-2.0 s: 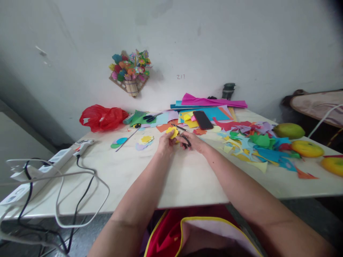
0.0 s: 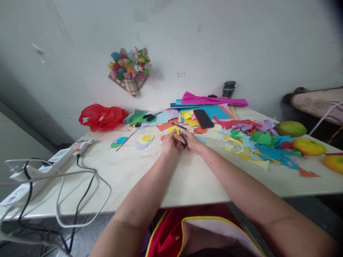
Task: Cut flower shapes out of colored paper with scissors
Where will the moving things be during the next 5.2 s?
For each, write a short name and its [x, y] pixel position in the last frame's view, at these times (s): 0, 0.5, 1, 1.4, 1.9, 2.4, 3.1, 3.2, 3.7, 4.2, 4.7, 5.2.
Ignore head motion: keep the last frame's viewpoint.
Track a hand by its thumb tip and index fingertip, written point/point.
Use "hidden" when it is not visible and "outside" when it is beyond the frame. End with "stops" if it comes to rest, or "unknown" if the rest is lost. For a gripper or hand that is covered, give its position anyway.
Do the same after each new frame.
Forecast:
black-handled scissors: [181, 133] [181, 134] [181, 134] [186, 130] [190, 128] [190, 128] [190, 128] [191, 127] [193, 126] [190, 128] stops
yellow paper flower: [173, 131] [172, 131] [171, 131] [173, 132] [181, 135] [181, 135] [179, 132] [179, 132] [180, 133] [180, 133] [178, 131] [176, 129]
left hand: [176, 129]/[175, 132] [176, 128]/[175, 130] [175, 128]/[173, 131] [176, 129]/[174, 129] [184, 134]/[183, 135] [183, 132]/[180, 134] [180, 134]/[179, 133] [180, 133]/[179, 132] [181, 134]/[179, 134] [182, 134]/[180, 133] [182, 132]/[179, 132] [180, 132]/[178, 131]
right hand: [171, 136]/[178, 137] [171, 136]/[178, 137] [172, 137]/[178, 138] [177, 135]/[183, 133] [184, 132]/[187, 126] [184, 133]/[187, 128] [183, 131]/[187, 126] [183, 130]/[188, 126] [183, 127]/[190, 125] [183, 131]/[188, 126] [182, 133]/[186, 127] [182, 129]/[188, 128]

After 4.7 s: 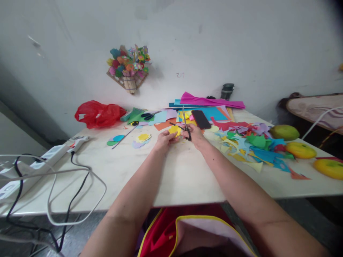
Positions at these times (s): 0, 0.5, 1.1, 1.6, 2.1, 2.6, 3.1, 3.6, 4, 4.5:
yellow paper flower: [175, 131] [173, 129] [170, 128] [170, 128] [170, 129] [168, 126] [167, 127] [167, 128] [147, 129] [142, 136]
left hand: [179, 133]/[176, 132] [177, 132]/[175, 131] [173, 130]/[171, 129] [173, 131]/[171, 129] [173, 131]/[172, 129] [171, 128]/[169, 130] [167, 127]/[165, 131] [166, 128]/[163, 131] [144, 130]/[144, 131] [137, 134]/[136, 134]
right hand: [179, 133]/[183, 127] [179, 130]/[185, 128] [179, 137]/[184, 138] [179, 141]/[184, 141] [179, 140]/[183, 141] [181, 133]/[184, 135] [179, 139]/[184, 136] [183, 139]/[186, 136] stops

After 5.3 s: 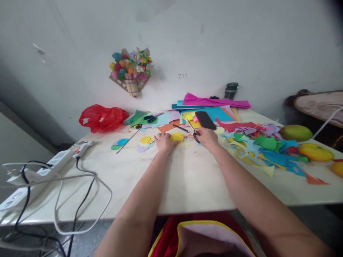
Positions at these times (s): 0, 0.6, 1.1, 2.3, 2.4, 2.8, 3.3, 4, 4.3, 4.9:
black-handled scissors: [193, 132] [195, 131] [197, 131] [199, 130] [199, 130] [197, 129] [192, 131] [191, 132] [186, 130] [186, 130]
yellow paper circle: [177, 136] [179, 139] [178, 138] [173, 132] [174, 132] [181, 132] [183, 135] [187, 139] stops
left hand: [179, 140]/[172, 137] [181, 141]/[172, 139] [174, 137]/[171, 139] [170, 131]/[170, 136] [171, 130]/[171, 135] [179, 131]/[176, 134] unknown

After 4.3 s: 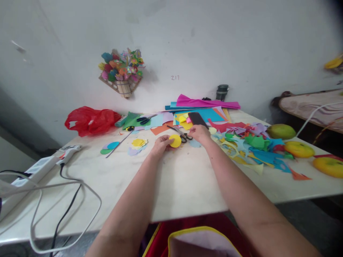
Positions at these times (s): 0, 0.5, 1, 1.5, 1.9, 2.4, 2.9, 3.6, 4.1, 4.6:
light blue paper flower: [195, 143] [191, 138] [187, 131] [178, 138] [176, 141] stops

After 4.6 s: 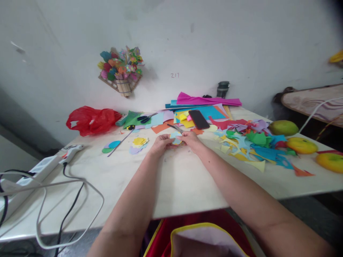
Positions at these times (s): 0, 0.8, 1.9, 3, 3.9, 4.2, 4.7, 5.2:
light blue paper flower: [176, 138] [177, 139] [175, 139] [176, 138] [176, 139] [176, 139] [174, 136] [170, 134]
left hand: [177, 139]/[174, 139] [177, 140]/[175, 140] [178, 139]/[178, 138] [177, 139]/[177, 136] [177, 139]/[178, 138] [177, 139]/[178, 138] [176, 135]/[172, 137] [172, 133]/[170, 135]
right hand: [174, 136]/[182, 139] [176, 134]/[181, 137] [174, 135]/[180, 136] [175, 134]/[180, 135] [174, 134]/[179, 136] [174, 134]/[180, 136] [179, 128]/[181, 132] [182, 135]/[184, 133]

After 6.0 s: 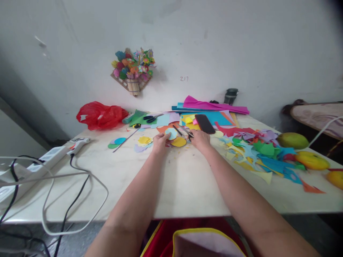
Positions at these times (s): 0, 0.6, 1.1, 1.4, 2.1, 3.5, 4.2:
black-handled scissors: [187, 133] [184, 137] [182, 140] stops
left hand: [172, 133]/[170, 134] [168, 131]/[163, 135] [169, 130]/[165, 133] stops
right hand: [191, 138]/[189, 132] [180, 139]/[185, 143] [178, 143]/[181, 146] [177, 141]/[181, 145] [176, 141]/[179, 145] [175, 143]/[179, 146] [176, 143]/[179, 146]

